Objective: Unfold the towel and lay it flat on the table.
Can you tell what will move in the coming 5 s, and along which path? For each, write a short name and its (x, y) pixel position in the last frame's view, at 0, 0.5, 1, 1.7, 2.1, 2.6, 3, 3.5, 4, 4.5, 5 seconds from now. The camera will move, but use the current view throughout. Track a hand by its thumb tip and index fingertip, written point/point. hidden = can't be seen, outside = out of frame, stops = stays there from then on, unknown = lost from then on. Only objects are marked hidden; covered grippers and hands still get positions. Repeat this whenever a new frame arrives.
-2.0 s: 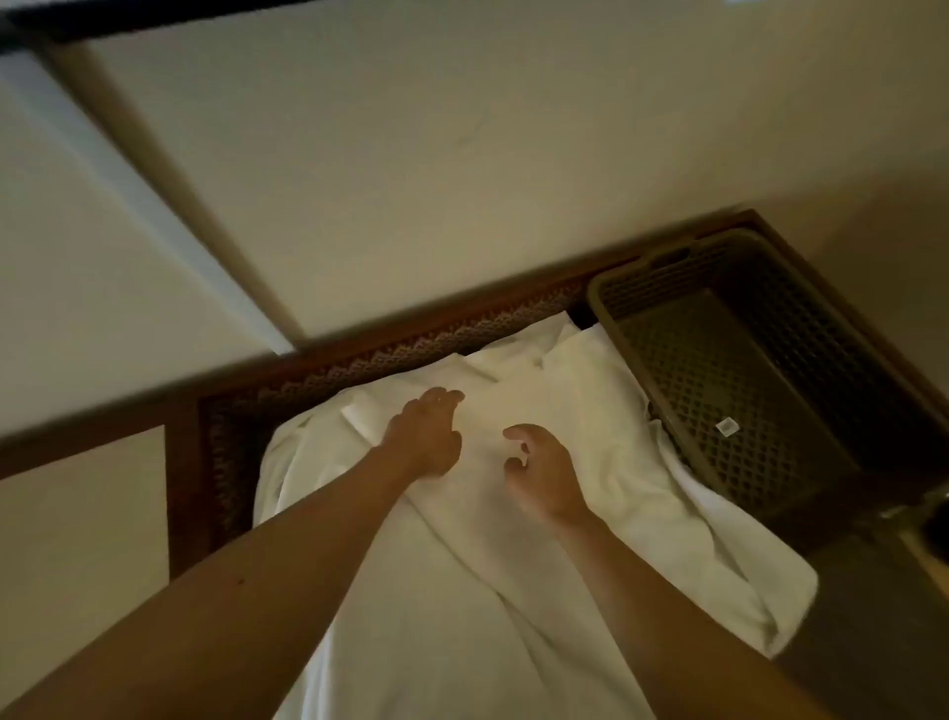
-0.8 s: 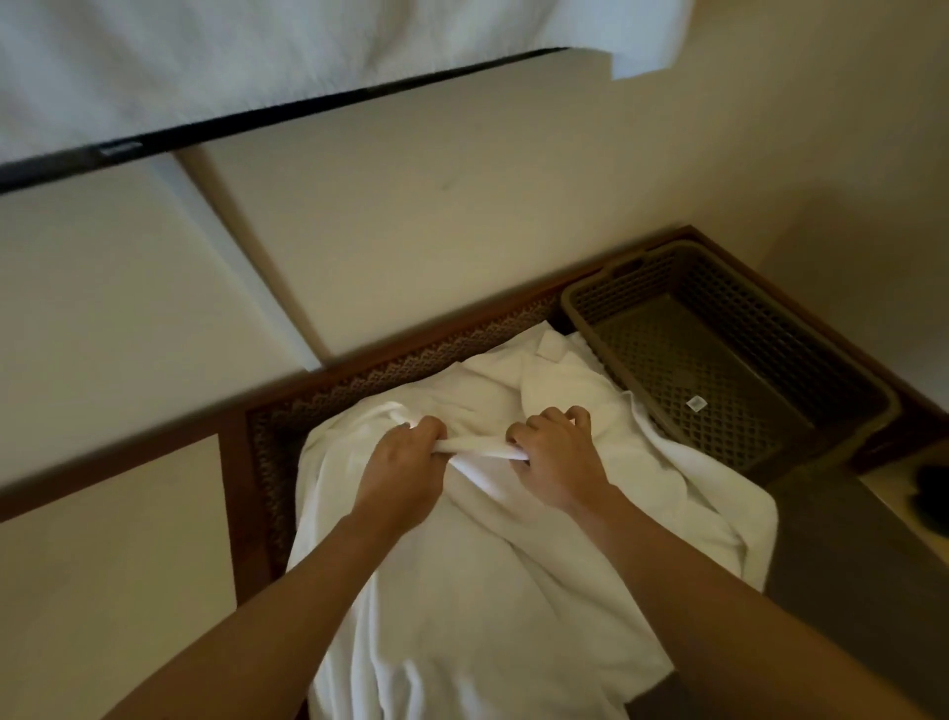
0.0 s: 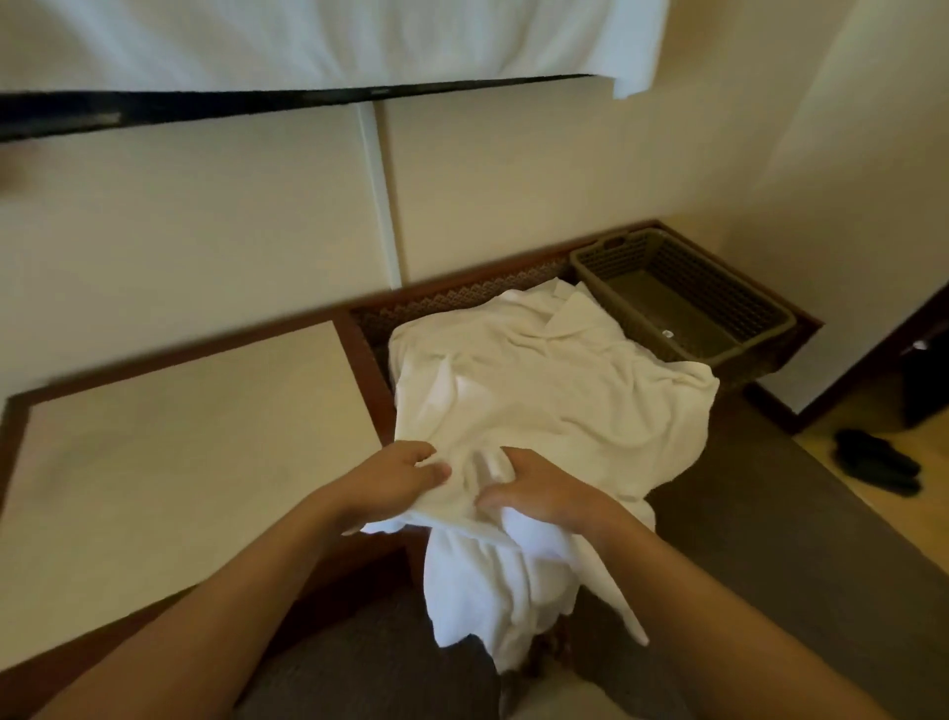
white towel: (497, 497) outside outside outside outside outside outside outside outside outside outside
left hand: (452, 463)/(449, 483) outside/(376, 717) outside outside outside outside outside outside outside outside outside
right hand: (473, 501)/(462, 468) (388, 672)/(390, 644) outside outside outside outside/(240, 695) outside (376, 699)/(361, 632) outside (396, 706)/outside outside

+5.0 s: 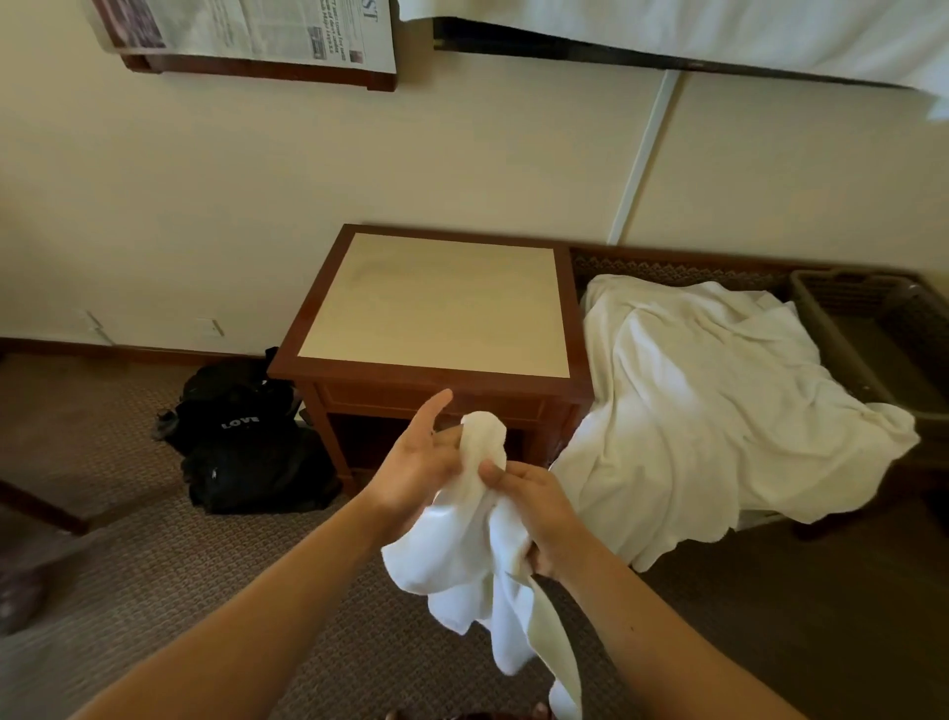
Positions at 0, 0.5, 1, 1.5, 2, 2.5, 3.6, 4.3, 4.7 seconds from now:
white towel: (474, 549) (493, 568) (495, 587) (502, 596) (486, 577) (499, 597) (505, 580) (509, 579) (521, 573)
left hand: (460, 460)/(447, 391) (451, 535)/(460, 540) (517, 507)/(512, 450) (485, 506)/(515, 493) (496, 487)/(514, 476) (513, 491)/(500, 489) (516, 483)/(526, 483) (536, 479)/(526, 478) (524, 504)/(528, 506)
right hand: (481, 465)/(468, 477) (524, 472)/(509, 481) (511, 467)/(524, 453) (500, 505)/(512, 498) (540, 486)/(527, 490) (517, 492)/(509, 510) (535, 472)/(519, 479) (545, 465)/(530, 475) (567, 470)/(544, 464)

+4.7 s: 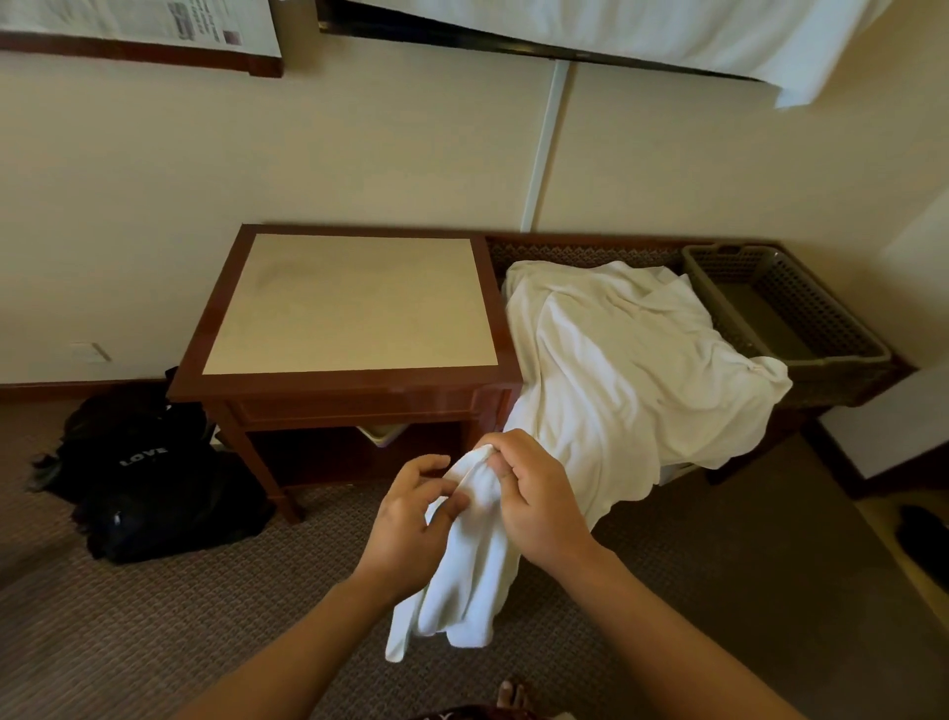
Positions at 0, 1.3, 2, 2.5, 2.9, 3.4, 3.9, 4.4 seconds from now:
white towel: (467, 564) (492, 522) (460, 518) (456, 535) (467, 531) (381, 498) (350, 517) (366, 508)
left hand: (463, 496)/(468, 497) (394, 488)/(402, 490) (455, 430)/(463, 421) (393, 484)/(411, 484) (397, 443)/(412, 458) (248, 415)/(261, 420) (211, 421)/(222, 425) (226, 435)/(234, 444)
right hand: (501, 456)/(478, 453) (577, 387)/(552, 398) (452, 451)/(464, 445) (450, 442)/(454, 443) (464, 436)/(467, 431) (571, 408)/(558, 438) (541, 447)/(530, 445) (544, 449)/(532, 449)

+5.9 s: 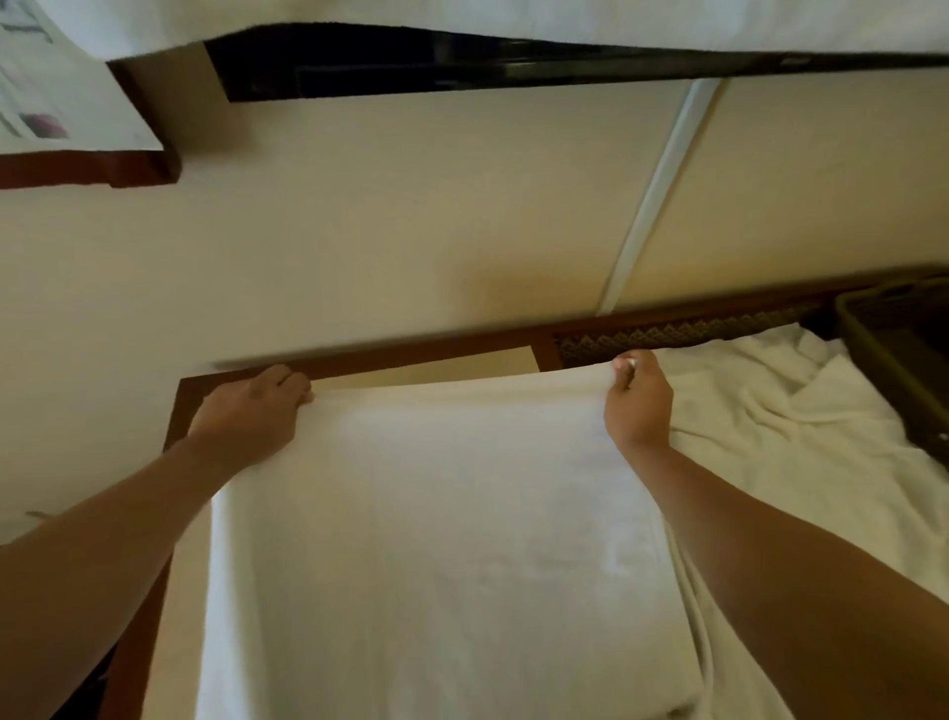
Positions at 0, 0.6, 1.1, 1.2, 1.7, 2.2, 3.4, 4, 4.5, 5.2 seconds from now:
white towel: (452, 557) (447, 488) (447, 498) (452, 498) (469, 489) (445, 496) (469, 534) (437, 524) (402, 519) (402, 519)
left hand: (292, 399)/(292, 399) (351, 345)/(345, 347) (367, 347)/(349, 352) (360, 351)/(343, 358) (315, 371)/(298, 385) (241, 364)/(226, 372) outside/(248, 712) outside outside/(190, 704) (526, 706)/(507, 628)
right hand: (630, 363)/(618, 370) (592, 310)/(593, 317) (579, 310)/(584, 322) (579, 313)/(593, 315) (354, 384)/(362, 357) (350, 383)/(362, 351) (348, 683)/(359, 610) (338, 699)/(354, 616) (501, 684)/(505, 612) (622, 676)/(639, 620)

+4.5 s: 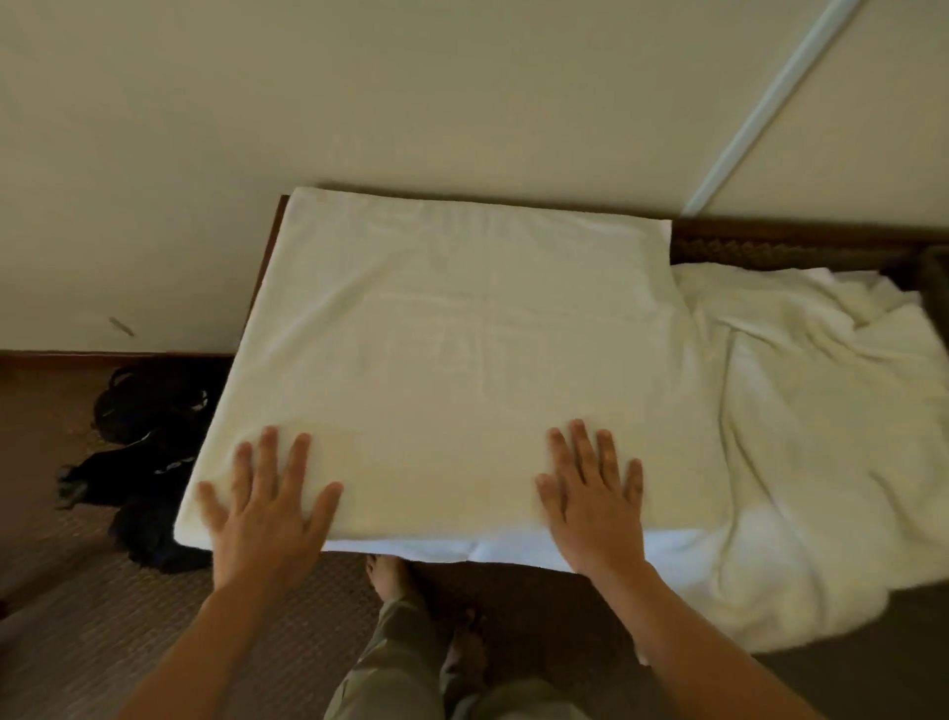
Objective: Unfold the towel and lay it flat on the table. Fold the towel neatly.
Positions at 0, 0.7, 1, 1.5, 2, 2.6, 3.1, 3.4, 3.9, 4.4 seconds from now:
white towel: (474, 364) (474, 364) (474, 364) (474, 364) (474, 364) (474, 364) (474, 364) (474, 364) (474, 364) (467, 317)
left hand: (327, 489)/(292, 436) (570, 500)/(558, 447) (447, 472)/(423, 419) (475, 485)/(462, 434) (259, 441)/(207, 422) (306, 325)/(275, 299) (407, 251)/(397, 221) (355, 213)/(332, 189) (394, 225)/(380, 202) (595, 248)/(582, 225)
right hand: (553, 476)/(562, 430) (656, 497)/(679, 461) (684, 498)/(710, 468) (483, 513)/(485, 454) (646, 442)/(681, 422) (586, 333)/(606, 312) (490, 261)/(505, 234) (509, 236)/(529, 212) (601, 210)/(612, 203) (669, 210)/(660, 225)

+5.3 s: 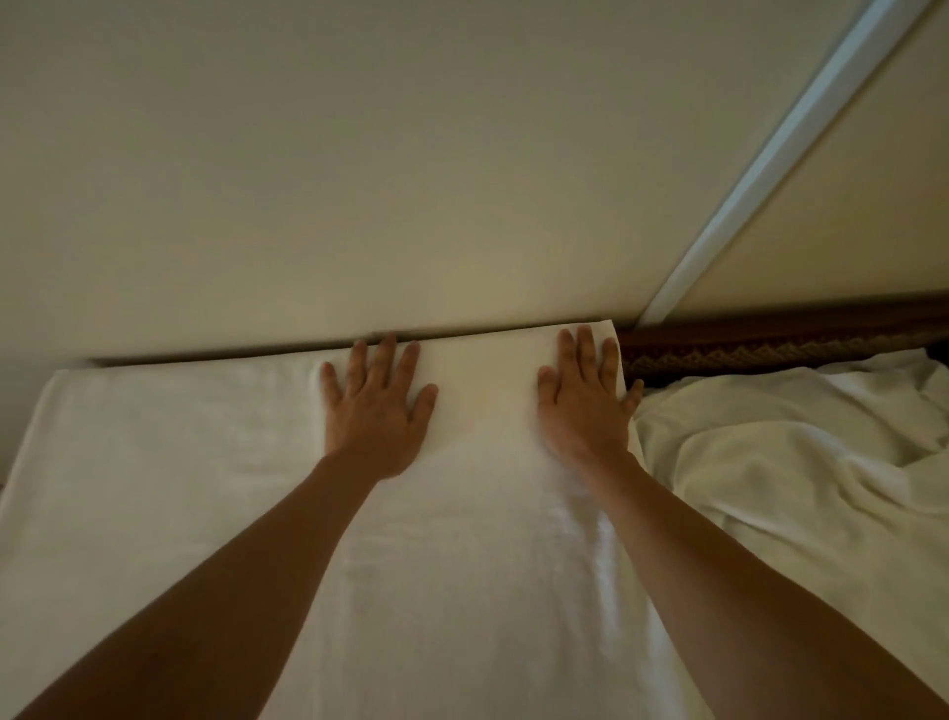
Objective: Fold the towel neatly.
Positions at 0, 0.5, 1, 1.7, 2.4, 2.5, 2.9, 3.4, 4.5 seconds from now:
white towel: (348, 542) (348, 542) (348, 542) (339, 632) (301, 676) (295, 686) outside outside (388, 603)
left hand: (429, 385)/(409, 340) (174, 463)/(141, 424) (71, 463)/(52, 412) (5, 507)/outside outside outside outside outside (408, 485)/(421, 450)
right hand: (553, 369)/(571, 332) (503, 382)/(528, 343) (163, 507)/(217, 448) (85, 618)/(136, 541) outside outside outside outside (508, 570)/(505, 620)

